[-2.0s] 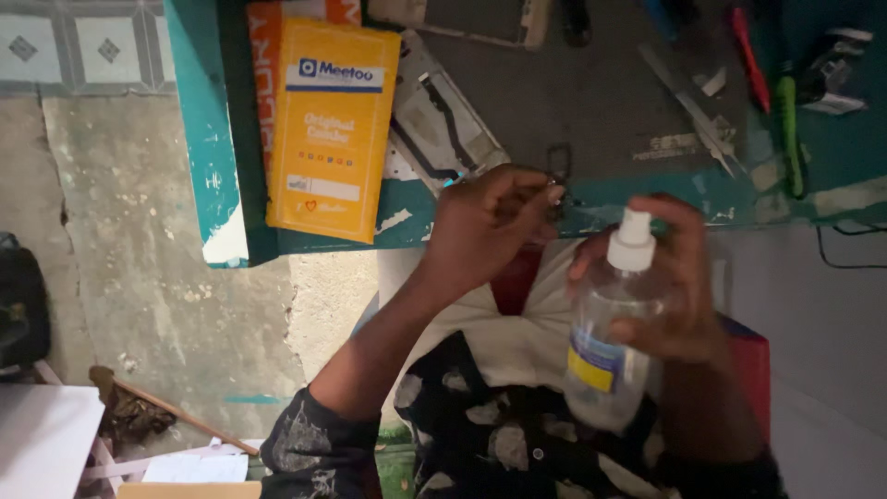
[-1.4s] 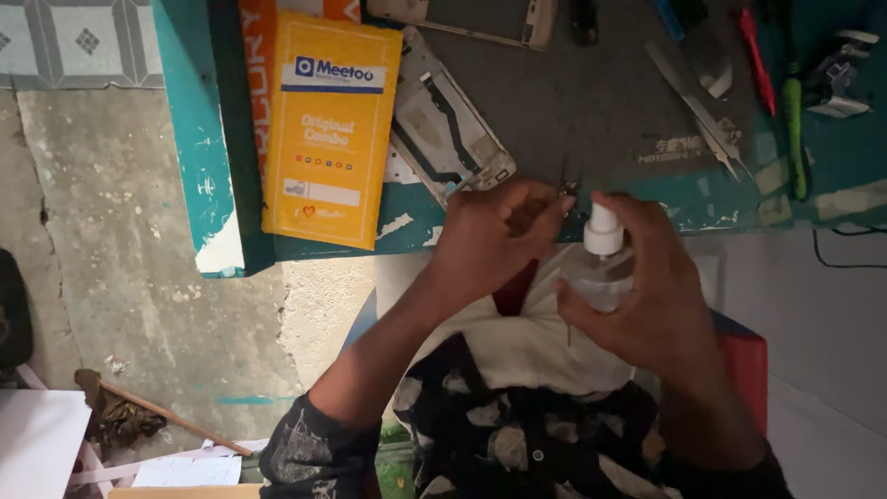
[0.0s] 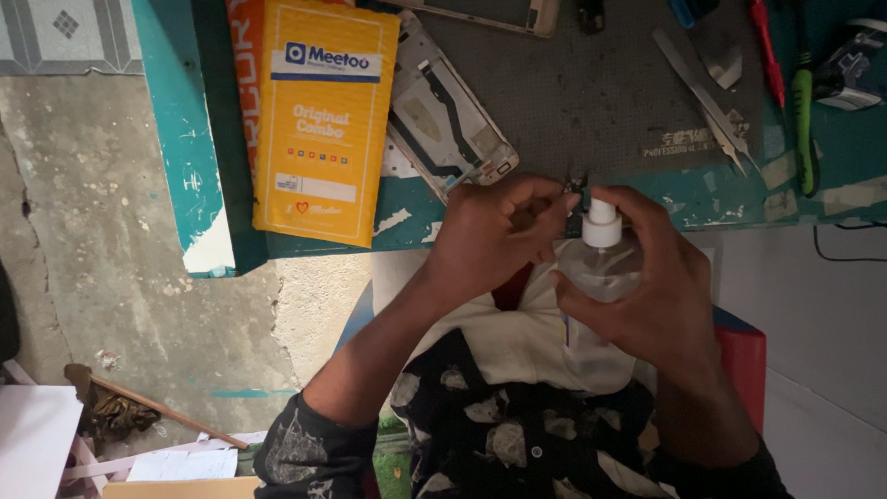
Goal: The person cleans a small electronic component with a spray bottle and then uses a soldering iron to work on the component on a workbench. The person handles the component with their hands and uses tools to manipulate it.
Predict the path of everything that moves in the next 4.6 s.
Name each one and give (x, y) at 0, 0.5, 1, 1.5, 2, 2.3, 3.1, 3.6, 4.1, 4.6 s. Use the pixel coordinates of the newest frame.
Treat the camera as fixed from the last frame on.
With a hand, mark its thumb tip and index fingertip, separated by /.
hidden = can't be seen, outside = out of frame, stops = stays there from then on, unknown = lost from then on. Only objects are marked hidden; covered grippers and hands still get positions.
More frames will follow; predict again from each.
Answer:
clear spray bottle: (600, 295) (591, 288) (626, 291) (595, 286) (582, 292) (580, 296) (721, 87) hidden hidden hidden
small black circuit board: (575, 189) (568, 197) (556, 202) (557, 200) (564, 205) (564, 208) (562, 200) (564, 197) (559, 205) (546, 204)
green and black toothbrush: (804, 100) (804, 100) (804, 100) (804, 100) (804, 100) (804, 100) (804, 100) (804, 100) (804, 100) (770, 136)
left hand: (569, 212)/(563, 201) (562, 216)/(556, 209) (552, 221)/(550, 214) (551, 222)/(551, 213) (560, 224)/(555, 214) (559, 227)/(555, 218) (556, 221)/(555, 214) (559, 217)/(560, 215) (555, 221)/(554, 216) (541, 222)/(541, 216)
right hand: (559, 281)/(604, 187) (557, 279)/(592, 197) (605, 287)/(650, 216) (563, 284)/(596, 209) (552, 284)/(582, 203) (550, 282)/(579, 211) (788, 81)/(808, 52) (809, 38)/(831, 15) (842, 60)/(858, 46) (791, 100)/(815, 92)

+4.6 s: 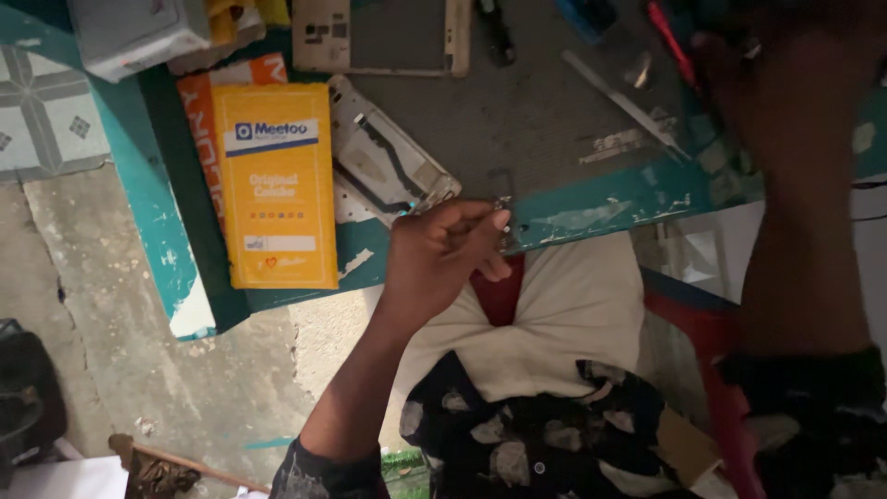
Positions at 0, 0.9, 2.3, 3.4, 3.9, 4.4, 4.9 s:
small black circuit board: (503, 205) (522, 201) (508, 206) stops
green and black toothbrush: (695, 122) (659, 186) (626, 108) (624, 115) (620, 110) (620, 131) (630, 111)
left hand: (501, 223)/(502, 217) (511, 214)/(521, 214) (502, 214)/(512, 210) (507, 213)/(517, 209) (507, 210)/(516, 207) stops
right hand: (723, 56)/(742, 44) (596, 230)/(585, 206) (564, 178)/(550, 176) (567, 183)/(561, 179) (561, 164)/(554, 161) (566, 181)/(557, 184) (558, 164)/(554, 172)

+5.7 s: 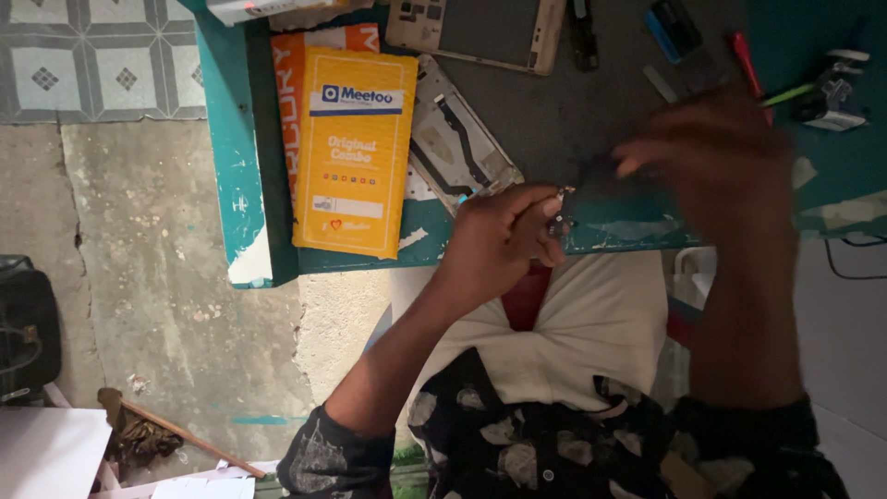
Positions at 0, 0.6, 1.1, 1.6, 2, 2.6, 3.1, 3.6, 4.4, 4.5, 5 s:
green and black toothbrush: (693, 133) (689, 120) (716, 127) (718, 124) (702, 147) (700, 158) (691, 149) (672, 142) (687, 176) (705, 177) (675, 185)
right hand: (635, 157)/(626, 158) (606, 174)/(605, 164) (635, 138)/(630, 139) (637, 140)/(630, 139) (646, 154)/(636, 151) (621, 194)/(611, 189) (609, 205)/(597, 203) (614, 212)/(603, 212) (631, 230)/(621, 226) (642, 237)/(634, 226) (603, 241)/(600, 234)

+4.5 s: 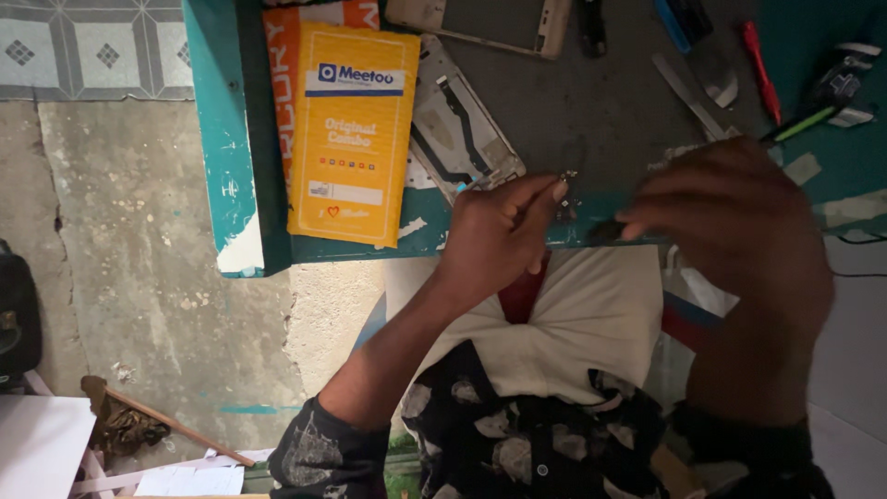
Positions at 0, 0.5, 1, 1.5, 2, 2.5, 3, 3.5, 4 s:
small black circuit board: (567, 184) (566, 186) (569, 184) (570, 180) (570, 188) (568, 192) (569, 192) (566, 199) (553, 208)
green and black toothbrush: (710, 172) (680, 180) (680, 190) (672, 182) (722, 133) (747, 116) (721, 122) (710, 137) hidden
left hand: (560, 196)/(566, 188) (559, 194)/(565, 187) (559, 196)/(564, 185) (559, 198)/(565, 185) (562, 198)/(566, 190) (560, 201)/(567, 191) (562, 203)/(569, 193) (557, 209)/(563, 198) (536, 215)/(538, 204)
right hand: (643, 231)/(636, 220) (604, 235)/(602, 227) (591, 236)/(599, 225) (604, 221)/(598, 219) (640, 177)/(635, 172) (643, 158)/(643, 155) (650, 137)/(645, 140) (643, 144)/(642, 142) outside

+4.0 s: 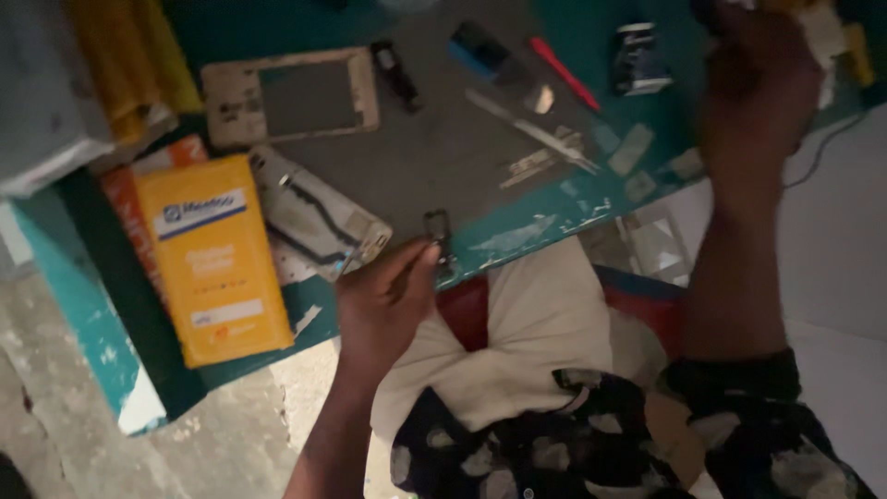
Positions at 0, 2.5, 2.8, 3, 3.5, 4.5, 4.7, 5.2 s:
small black circuit board: (441, 245) (440, 188) (437, 214) stops
yellow-handled soldering iron: (854, 62) hidden hidden (741, 195) (688, 221) (493, 369) (495, 365) (507, 369)
thin metal scraper knife: hidden hidden hidden hidden hidden (808, 68) (789, 66) hidden
left hand: (433, 254)/(433, 242) (418, 198)/(446, 143) (407, 237)/(433, 184) (402, 229)/(425, 173) (406, 233)/(434, 187) (511, 379)/(513, 368) (512, 378)/(513, 370) (518, 382)/(518, 372)

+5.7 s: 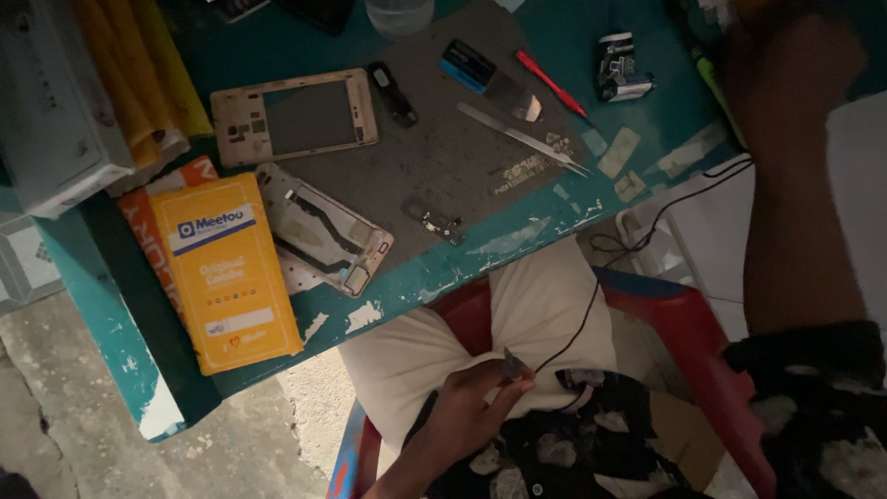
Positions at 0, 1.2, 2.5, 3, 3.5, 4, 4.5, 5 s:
yellow-handled soldering iron: (513, 370) (512, 330) (491, 318) stops
thin metal scraper knife: hidden (548, 238) (523, 257) (526, 258) (530, 262) (530, 266) (532, 266) (536, 263)
left hand: (527, 386)/(526, 375) (523, 362)/(521, 354) (502, 335)/(505, 314) (504, 337)/(505, 328) (493, 333)/(502, 307) (502, 337)/(503, 326) (506, 338)/(490, 325) (506, 342)/(482, 328)
right hand: (745, 18)/(756, 32) (542, 241)/(539, 225) (509, 269)/(501, 252) (511, 266)/(505, 253) (510, 266)/(509, 255) (509, 275)/(507, 262) (514, 276)/(511, 262) (515, 271)/(516, 257)

